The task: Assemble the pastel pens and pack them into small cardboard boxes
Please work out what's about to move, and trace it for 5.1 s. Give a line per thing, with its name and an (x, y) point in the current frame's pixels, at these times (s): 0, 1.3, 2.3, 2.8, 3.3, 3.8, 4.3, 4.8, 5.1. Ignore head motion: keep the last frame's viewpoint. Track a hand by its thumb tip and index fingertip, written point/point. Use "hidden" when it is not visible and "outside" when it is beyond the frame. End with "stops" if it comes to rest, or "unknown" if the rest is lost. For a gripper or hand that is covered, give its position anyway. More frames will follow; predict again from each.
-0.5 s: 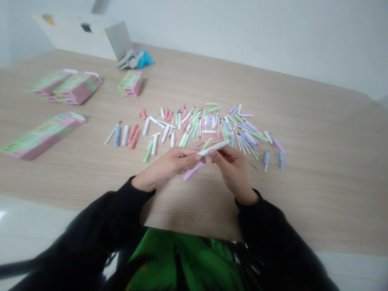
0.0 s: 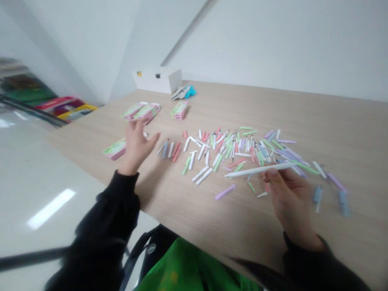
white pen: hidden (243, 204) (193, 190) hidden hidden hidden hidden hidden hidden
pink and green pen box: (119, 147) (177, 182) (179, 185) (173, 184) (152, 156) (139, 140) (132, 146) stops
left hand: (162, 136)/(152, 123) (181, 194)/(172, 167) (187, 198)/(178, 170) (174, 193)/(163, 171) unknown

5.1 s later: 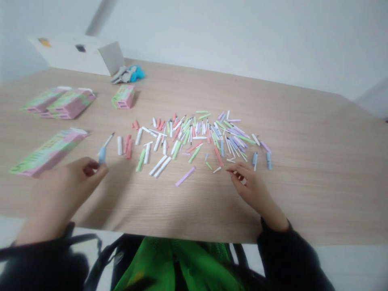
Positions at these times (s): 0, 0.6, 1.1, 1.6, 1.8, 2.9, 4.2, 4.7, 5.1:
blue pen front barrel: (102, 155) (140, 175) (141, 176) (141, 176) (141, 176) (142, 176) (190, 159) (191, 151) (181, 147)
left hand: (106, 166)/(99, 171) (141, 184)/(133, 191) (192, 171)/(184, 172) (204, 159)/(198, 161) (202, 158)/(196, 159) (145, 181)/(135, 188) (188, 170)/(187, 179) (189, 160)/(190, 172) (182, 155)/(184, 166)
right hand: (231, 173)/(224, 172) (213, 156)/(204, 158) (211, 154)/(206, 156) (208, 154)/(205, 158) (207, 154)/(203, 158) (188, 157)/(191, 152) (194, 153)/(188, 153) (200, 149)/(198, 142) (211, 146)/(208, 140)

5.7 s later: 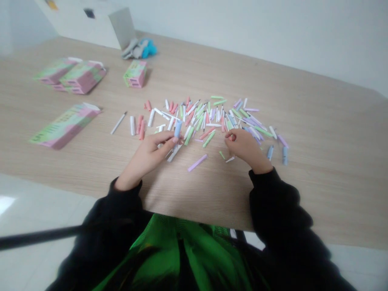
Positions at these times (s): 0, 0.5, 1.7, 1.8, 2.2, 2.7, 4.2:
blue pen front barrel: (178, 131) (161, 130) (195, 143) (199, 143) (211, 147) (217, 154) hidden
white pen refill: hidden hidden hidden (254, 140) (261, 126) (254, 130) (200, 143)
left hand: (180, 137)/(182, 144) (165, 138)/(169, 145) (198, 152)/(196, 156) (202, 152)/(198, 157) (211, 156)/(208, 163) (218, 161)/(216, 167) (200, 147)/(190, 163)
right hand: (228, 139)/(224, 140) (206, 148)/(202, 148) (251, 143)/(251, 147) (250, 143)/(251, 148) (257, 137)/(260, 142) (232, 138)/(234, 143) (243, 150)/(236, 147)

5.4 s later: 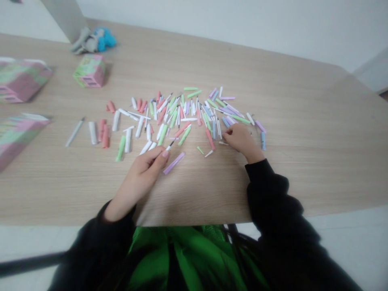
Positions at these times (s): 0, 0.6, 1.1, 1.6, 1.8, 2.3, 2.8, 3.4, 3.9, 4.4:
blue pen rear barrel: (247, 140) (247, 140) (247, 140) (247, 140) (247, 140) (247, 140) (248, 140) (226, 127) hidden hidden
white pen refill: (170, 146) (179, 152) (178, 153) (176, 152) (177, 152) (173, 151) (174, 151) (178, 152) (179, 154) (179, 155)
left hand: (169, 152)/(161, 168) (179, 156)/(170, 172) (179, 157)/(170, 172) (177, 156)/(169, 171) (177, 157)/(169, 171) (173, 156)/(165, 171) (173, 156)/(164, 172) (177, 156)/(170, 172) (179, 158)/(172, 173) (179, 158)/(173, 173)
right hand: (226, 134)/(226, 140) (194, 130)/(191, 131) (179, 143)/(184, 147) (206, 134)/(207, 128) (235, 141)/(235, 138) (248, 139)/(246, 139) (248, 137)/(252, 142) (243, 123)/(241, 131) (199, 134)/(197, 137) (198, 135)/(197, 138)

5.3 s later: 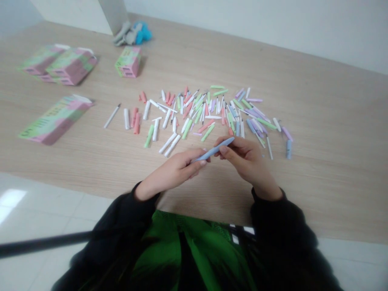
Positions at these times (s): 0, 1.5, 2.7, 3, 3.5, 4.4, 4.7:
blue pen front barrel: (205, 156) (210, 163) (203, 155) (207, 152) (204, 153) (206, 157) (208, 153)
blue pen rear barrel: (224, 144) (232, 154) (229, 145) (227, 145) stops
left hand: (208, 161)/(208, 166) (206, 167)/(209, 174) (212, 161)/(211, 164) (208, 153)/(205, 163) (210, 157)/(209, 160) (208, 154)/(210, 163) (210, 157)/(206, 160)
right hand: (217, 150)/(215, 151) (221, 164)/(217, 163) (215, 152)/(219, 150) (213, 150)/(216, 151) (210, 151)/(212, 151) stops

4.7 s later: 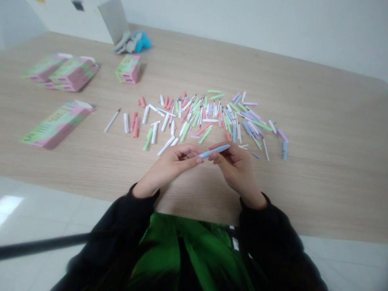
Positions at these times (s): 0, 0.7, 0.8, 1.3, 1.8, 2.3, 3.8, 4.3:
pink and green pen box: (58, 124) (58, 124) (58, 124) (58, 124) (75, 120) (114, 163) (120, 172) (121, 171)
blue pen front barrel: (204, 155) (195, 165) (206, 157) (206, 147) (191, 148) (114, 153) hidden hidden
blue pen rear barrel: (221, 149) (222, 149) (222, 148) (240, 143) (223, 143) (177, 152) hidden hidden
left hand: (206, 158)/(203, 162) (204, 155)/(206, 173) (204, 157)/(205, 172) (108, 111)/(85, 91) (87, 133)/(67, 119) (125, 180)/(103, 151) (136, 185)/(111, 156) (135, 184)/(113, 157)
right hand: (207, 154)/(209, 153) (210, 151)/(212, 153) (211, 152)/(213, 153) (229, 143)/(229, 144) (211, 144)/(212, 142) (148, 152)/(139, 155) (149, 170)/(108, 170) (151, 178)/(124, 181)

